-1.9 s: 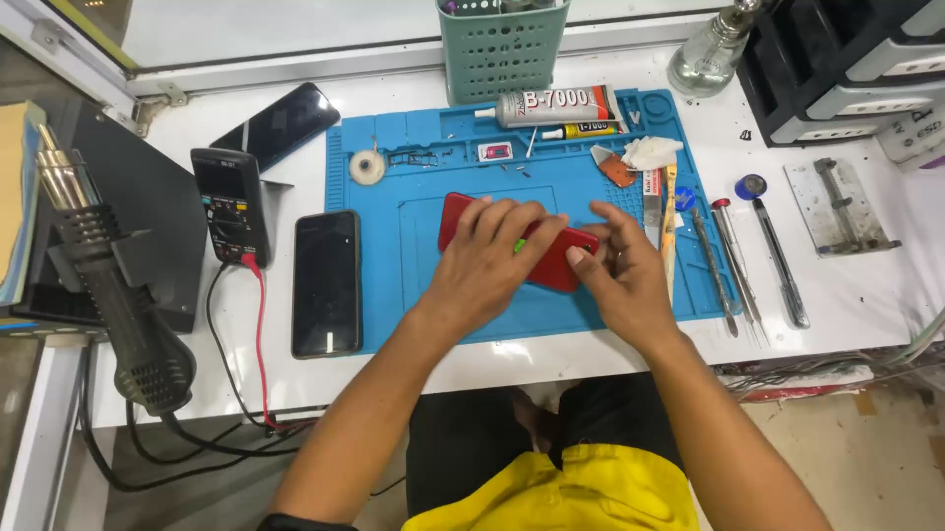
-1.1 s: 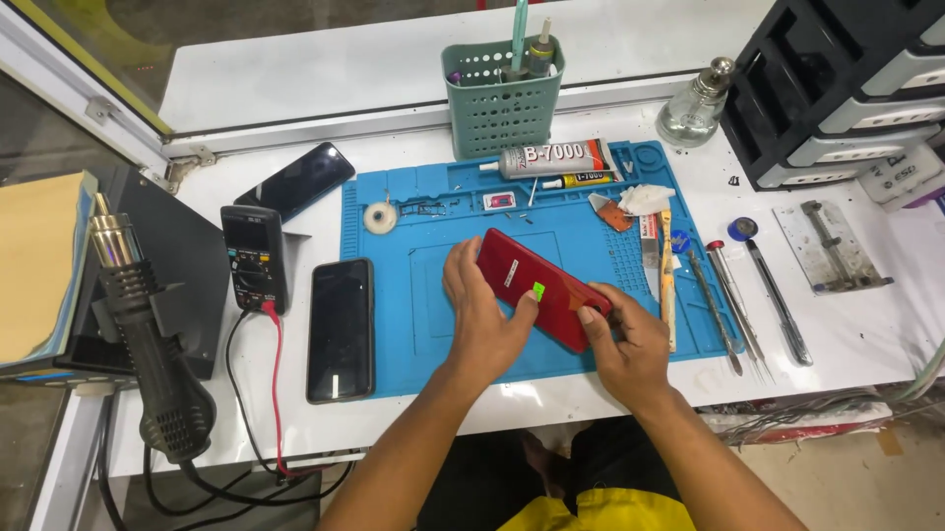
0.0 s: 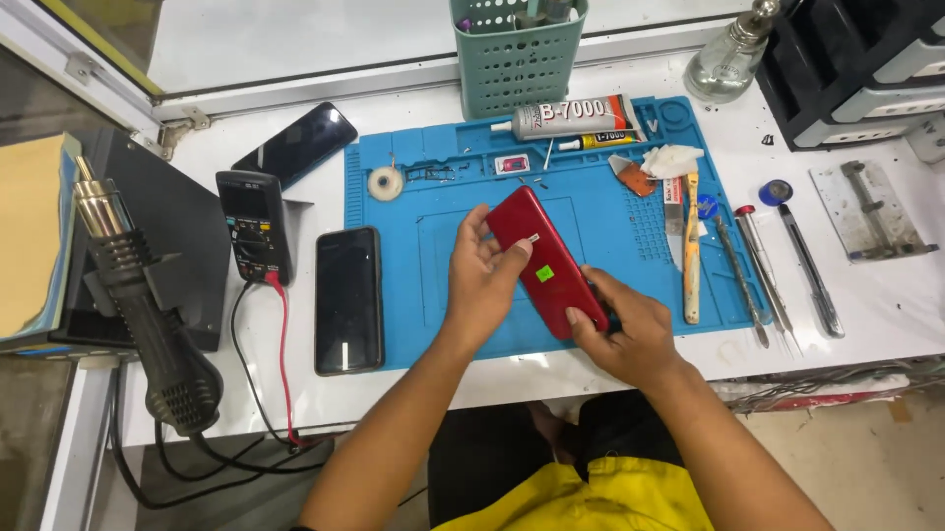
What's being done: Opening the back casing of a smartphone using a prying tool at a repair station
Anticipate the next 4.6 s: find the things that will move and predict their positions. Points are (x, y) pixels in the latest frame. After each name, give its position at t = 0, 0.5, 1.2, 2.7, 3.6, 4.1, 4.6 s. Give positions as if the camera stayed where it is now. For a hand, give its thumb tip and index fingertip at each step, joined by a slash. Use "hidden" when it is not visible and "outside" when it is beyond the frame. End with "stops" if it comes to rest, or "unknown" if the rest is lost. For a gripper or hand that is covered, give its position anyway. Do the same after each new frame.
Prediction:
red smartphone: (546, 264) (546, 271) (547, 272) (545, 290) (570, 267) (545, 256) (549, 268)
left hand: (533, 248)/(490, 209) (551, 249)/(521, 205) (531, 244)/(513, 206) (538, 260)/(520, 213) (525, 286)/(560, 229) (519, 238)/(530, 258) (534, 253)/(544, 246)
right hand: (568, 307)/(578, 268) (544, 338)/(577, 285) (543, 334)/(574, 282) (550, 313)/(556, 284) (568, 276)/(576, 265) (550, 307)/(545, 278) (590, 287)/(560, 261)

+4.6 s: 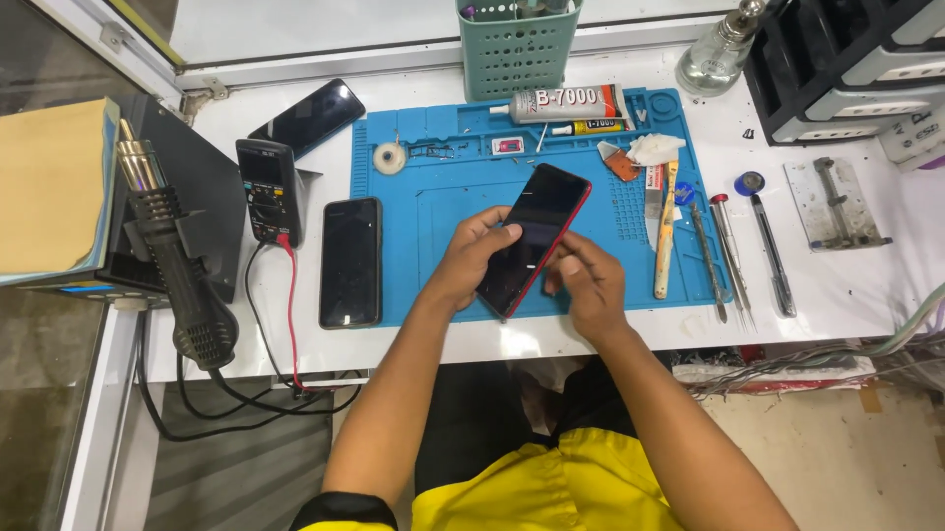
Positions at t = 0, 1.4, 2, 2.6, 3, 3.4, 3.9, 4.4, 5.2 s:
red smartphone: (533, 240) (508, 214) (530, 224) (529, 227) (530, 225) (520, 219) (509, 213) stops
left hand: (521, 226)/(531, 221) (499, 196)/(507, 197) (533, 213)/(525, 185) (531, 215)/(523, 189) (532, 214)/(526, 190) (525, 211)/(514, 182) (514, 209)/(497, 174) (521, 216)/(495, 164) (512, 203)/(504, 175)
right hand: (567, 258)/(544, 234) (535, 273)/(535, 280) (545, 271)/(547, 290) (547, 271)/(547, 292) (549, 269)/(551, 291) (546, 270)/(540, 289) (544, 259)/(529, 284) stops

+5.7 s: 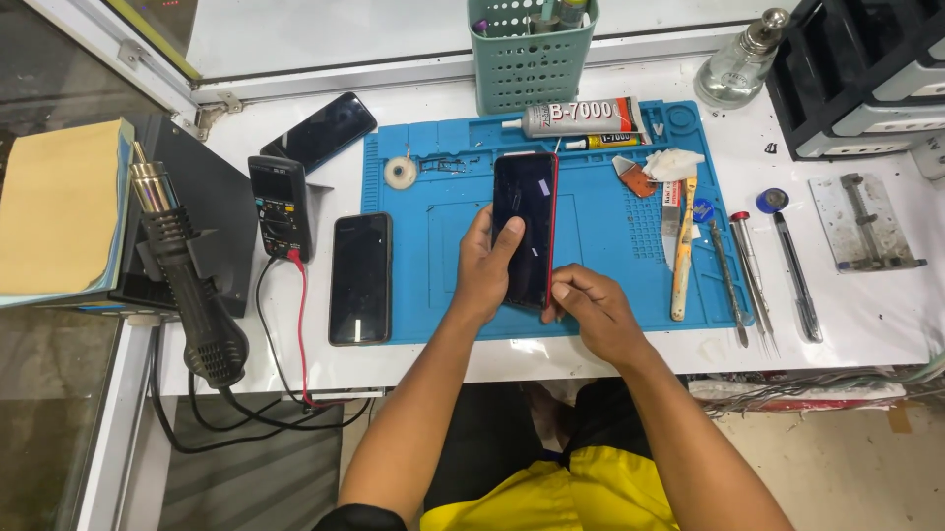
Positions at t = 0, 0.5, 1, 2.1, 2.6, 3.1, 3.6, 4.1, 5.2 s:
red smartphone: (524, 230) (519, 227) (509, 223) (541, 217) (551, 230) (552, 228) (555, 228) (556, 228) (571, 214)
left hand: (524, 218)/(522, 196) (526, 233)/(518, 203) (527, 235)/(523, 216) (539, 236)/(533, 201) (387, 271)/(318, 252) (379, 264)/(308, 239) (310, 282)/(309, 252) (311, 293)/(301, 267) (579, 208)/(551, 181)
right hand: (557, 285)/(543, 302) (558, 284)/(543, 297) (577, 242)/(568, 236) (558, 231)/(559, 210) (572, 240)/(573, 215) (574, 240)/(573, 215) (574, 240)/(575, 215) (575, 239)/(575, 213) (596, 235)/(599, 207)

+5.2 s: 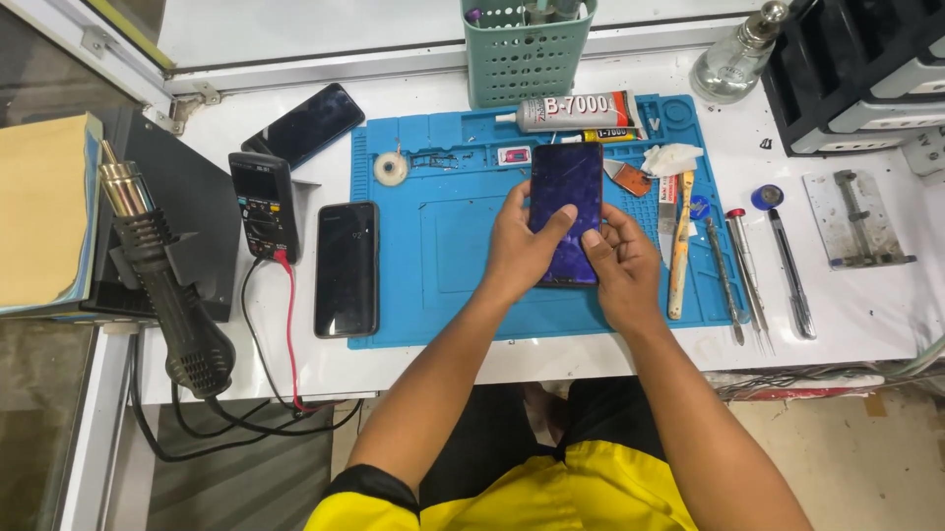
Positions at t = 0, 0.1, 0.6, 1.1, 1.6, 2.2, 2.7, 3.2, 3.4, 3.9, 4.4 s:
red smartphone: (567, 214) (564, 215) (536, 199) (521, 193) (517, 190) (529, 200) (533, 203) (530, 202) (530, 201) (533, 197) (535, 207)
orange and white prying tool: (628, 177) (628, 177) (628, 177) (617, 175) (607, 221) (587, 272) (589, 275) (583, 270) (581, 265) (579, 257) (583, 255)
left hand: (575, 208)/(546, 179) (576, 207)/(546, 174) (555, 204)/(541, 196) (541, 197)/(530, 194) (543, 200)/(522, 192) (558, 222)/(536, 201) (568, 230)/(540, 206) (570, 232)/(538, 201) (563, 232)/(538, 197) (562, 222)/(538, 192) (571, 228)/(555, 199)
right hand: (592, 235)/(595, 206) (591, 236)/(594, 204) (586, 239)/(573, 217) (628, 197)/(623, 185) (598, 215)/(595, 222) (578, 275)/(566, 262) (578, 277)/(566, 263) (580, 273)/(568, 255) (581, 271)/(570, 255) (581, 260)/(583, 244) (591, 265)/(586, 248)

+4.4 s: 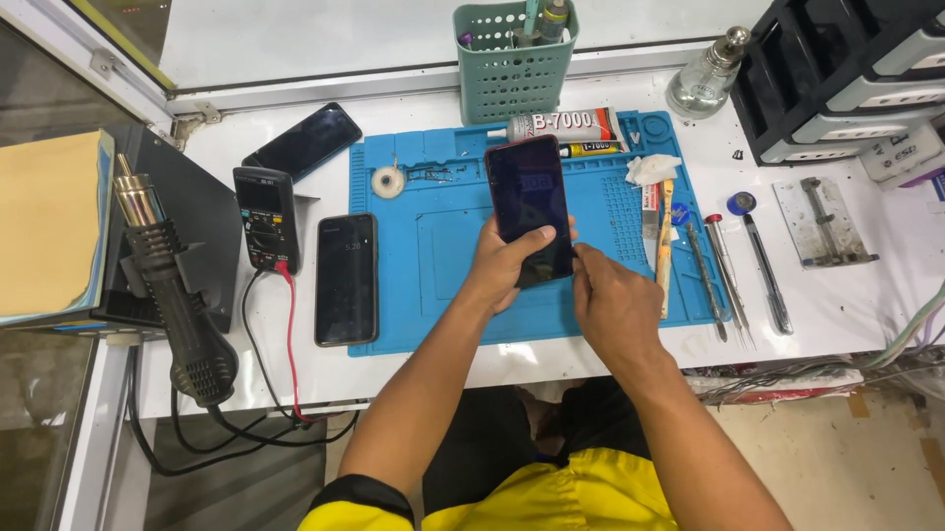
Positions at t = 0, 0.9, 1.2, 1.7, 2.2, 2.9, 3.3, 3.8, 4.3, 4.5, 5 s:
red smartphone: (530, 211) (530, 209) (528, 209) (507, 203) (515, 207) (528, 213) stops
orange and white prying tool: (576, 257) hidden hidden hidden (641, 217) stops
small red SIM tray: hidden hidden hidden hidden (565, 242) (570, 259) (574, 260) (570, 255) (573, 260) stops
left hand: (564, 230)/(548, 203) (564, 229)/(548, 199) (564, 228)/(548, 201) (536, 209)/(518, 195) (540, 214)/(525, 201) (551, 222)/(538, 202) (553, 224)/(537, 202) (542, 220)/(530, 201) (549, 224)/(538, 204) stops
right hand: (584, 266)/(579, 250) (578, 259)/(573, 244) (577, 262)/(569, 244) (601, 243)/(596, 219) (578, 239)/(564, 226) (577, 254)/(565, 248) (588, 260)/(567, 251) (576, 252)/(558, 238) (590, 259)/(567, 251) (595, 261)/(568, 250) (604, 260)/(577, 248)

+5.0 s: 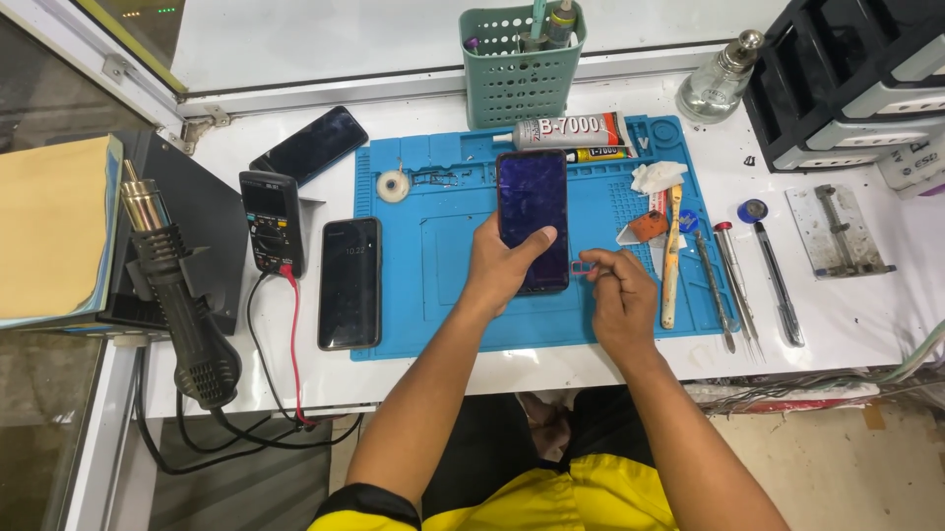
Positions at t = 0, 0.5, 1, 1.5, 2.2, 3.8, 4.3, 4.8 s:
red smartphone: (532, 223) (518, 215) (515, 213) (499, 207) (505, 211) (513, 209) stops
small red SIM tray: (585, 267) (583, 253) (575, 266) (583, 226) (578, 199) (586, 198) stops
left hand: (552, 230)/(541, 213) (537, 220)/(528, 208) (533, 218)/(525, 207) (515, 210)/(508, 199) (530, 210)/(517, 201) (537, 208)/(525, 201) stops
right hand: (610, 269)/(583, 256) (599, 260)/(587, 245) (593, 262)/(582, 257) (595, 238)/(589, 223) (595, 216)/(585, 203) unknown

